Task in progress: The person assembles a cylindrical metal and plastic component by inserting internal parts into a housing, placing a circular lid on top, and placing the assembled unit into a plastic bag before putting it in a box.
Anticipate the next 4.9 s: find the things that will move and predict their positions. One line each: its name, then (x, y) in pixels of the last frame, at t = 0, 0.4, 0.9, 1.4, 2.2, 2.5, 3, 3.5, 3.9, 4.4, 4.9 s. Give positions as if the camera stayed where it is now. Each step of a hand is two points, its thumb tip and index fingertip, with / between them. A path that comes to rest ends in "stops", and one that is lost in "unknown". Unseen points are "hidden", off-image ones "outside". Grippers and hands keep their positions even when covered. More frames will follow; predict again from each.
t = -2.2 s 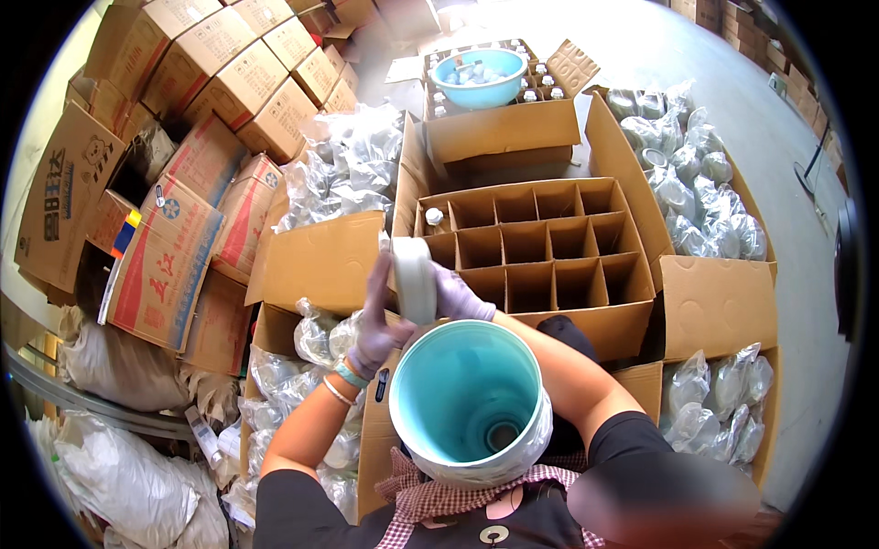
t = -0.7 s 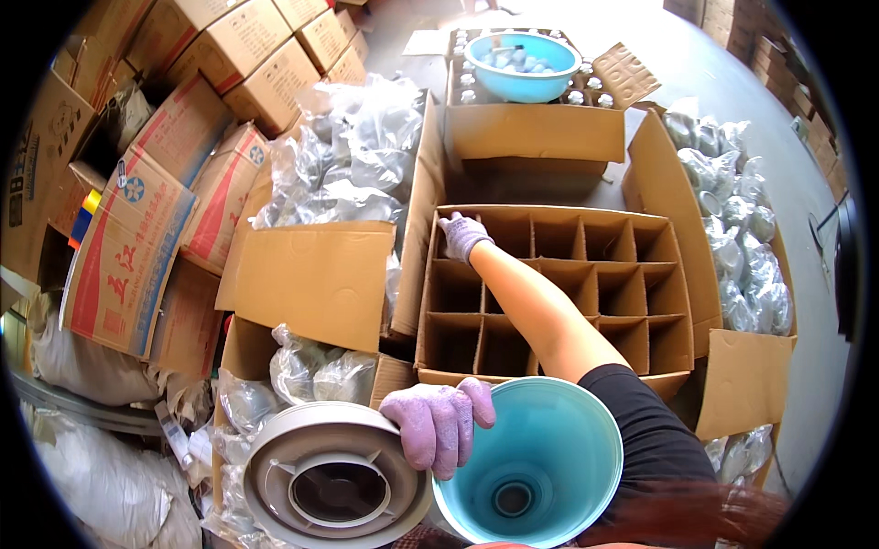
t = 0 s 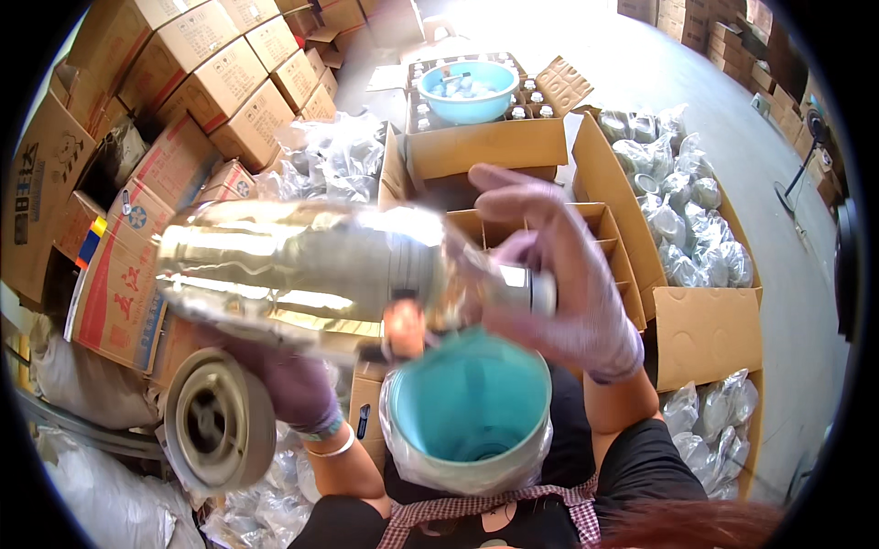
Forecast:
teal thermos housing: (468, 409) (486, 465) (491, 469) (481, 466) (481, 473) (487, 480) (485, 463) (482, 477) (488, 469) (493, 466) (499, 469)
round grey lid: (220, 420) (365, 494) (383, 474) (366, 443) (453, 362) (470, 388) (468, 380) (456, 375) (466, 368) (463, 371) (483, 376)
shiny glass thermos liner: (343, 279) (466, 354) (464, 367) (463, 376) (471, 413) hidden hidden hidden hidden hidden hidden
clear plastic bag: (474, 479) (504, 513) (500, 510) (484, 502) (485, 510) (492, 512) (488, 490) (485, 540) (490, 535) (498, 506) (501, 504)
left hand: (249, 325)/(239, 292) (337, 431)/(385, 388) (385, 429)/(430, 381) (394, 415)/(435, 384) (425, 415)/(401, 335) (438, 455)/(436, 396) (481, 426)/(465, 395) (382, 342)/(425, 329) (394, 343)/(434, 340) (417, 330)/(428, 344) (429, 352)/(426, 377)
right hand: (483, 304)/(491, 201) (502, 364)/(501, 291) (429, 370)/(465, 338) (475, 401)/(451, 370) (503, 391)/(469, 311) (515, 424)/(497, 373) (536, 340)/(491, 353) (421, 458)/(415, 416) (418, 418)/(431, 397) (461, 413)/(479, 393) (514, 406)/(533, 376)

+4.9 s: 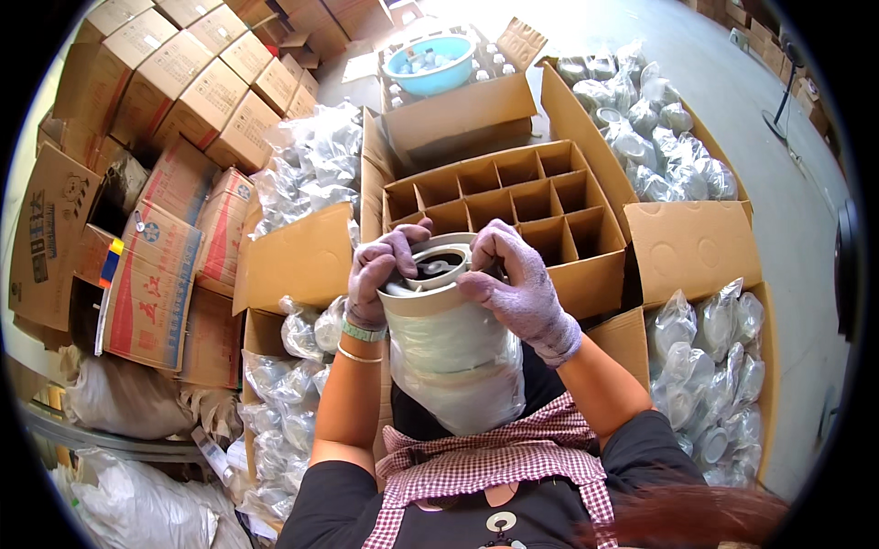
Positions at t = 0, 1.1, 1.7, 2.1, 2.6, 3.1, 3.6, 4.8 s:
teal thermos housing: (453, 350) (444, 409) (307, 508) (358, 418) (257, 335) (249, 385) stops
round grey lid: (433, 272) (452, 283) (328, 409) (288, 448) hidden hidden hidden hidden
clear plastic bag: (459, 384) (453, 445) (299, 498) (355, 422) (257, 328) (247, 384) stops
cardboard box of bagged thermoses: (302, 398) (302, 398) (302, 398) (302, 398) (302, 398) (302, 398) (311, 411) (320, 408)
cardboard box of bagged thermoses: (310, 178) (310, 178) (310, 178) (310, 178) (310, 178) (310, 178) (310, 178) (308, 207)
left hand: (386, 258)/(392, 286) (416, 394)/(418, 384) (319, 461)/(327, 445) (293, 436)/(297, 422) (262, 337)/(265, 338) (258, 369)/(255, 367) outside (390, 544)/(364, 543)
right hand: (456, 288)/(478, 269) (526, 298)/(514, 277) (365, 428)/(351, 379) (472, 342)/(454, 318) (231, 325)/(255, 291) (346, 242)/(360, 220) (339, 262)/(338, 251) (331, 266)/(342, 245)

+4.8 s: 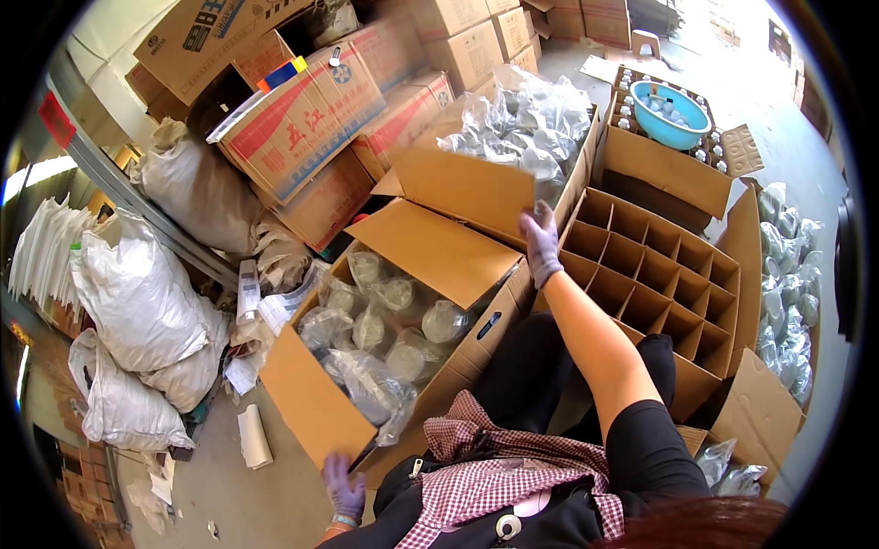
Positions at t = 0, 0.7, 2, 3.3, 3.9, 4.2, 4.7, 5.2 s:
cardboard box of bagged thermoses: (398, 323) (401, 344) (385, 343) (391, 329) (412, 347) (409, 352) (394, 343) (379, 325)
small black utility knife: (489, 325) (489, 325) (580, 313) hidden hidden hidden (579, 299) (579, 299)
left hand: (359, 477)/(338, 461) (368, 480)/(363, 479) (368, 478)/(356, 483) (287, 434)/(295, 433) (300, 462)/(310, 465) (302, 462)/(308, 464) (289, 453)/(297, 454) (276, 456)/(277, 456)
right hand: (515, 217)/(531, 205) (530, 287)/(538, 272) (584, 318)/(589, 334) (523, 319)/(550, 315) (543, 316)/(556, 310) (548, 305)/(540, 280) (534, 285)/(529, 262) (482, 257)/(508, 214)

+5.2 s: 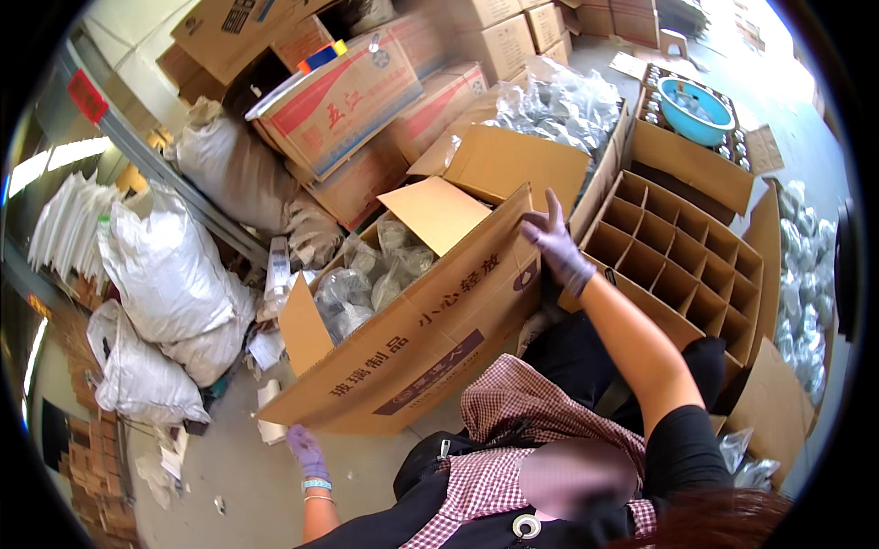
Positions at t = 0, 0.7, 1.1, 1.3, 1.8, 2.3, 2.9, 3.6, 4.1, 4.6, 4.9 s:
cardboard box of bagged thermoses: (409, 302) (401, 298) (401, 309) (410, 324) (407, 315) (406, 321) (458, 278) hidden hidden hidden hidden
cardboard box of bagged thermoses: (755, 439) (755, 439) (755, 439) (755, 439) (755, 439) (755, 439) (755, 439) outside outside outside outside
left hand: (295, 426)/(295, 427) (322, 381)/(298, 396) (334, 413)/(321, 427) (331, 426)/(313, 437) (275, 351)/(269, 356) (359, 374)/(346, 342) (412, 313)/(394, 281) (753, 333)/(749, 356) (705, 427)/(728, 428) (704, 387)/(699, 378) (695, 405)/(699, 373)
right hand: (519, 226)/(543, 191) (486, 259)/(496, 223) (508, 259)/(534, 234) (516, 263)/(539, 237) (510, 260)/(533, 236) (511, 259)/(533, 236) (525, 287)/(545, 244) outside outside outside outside

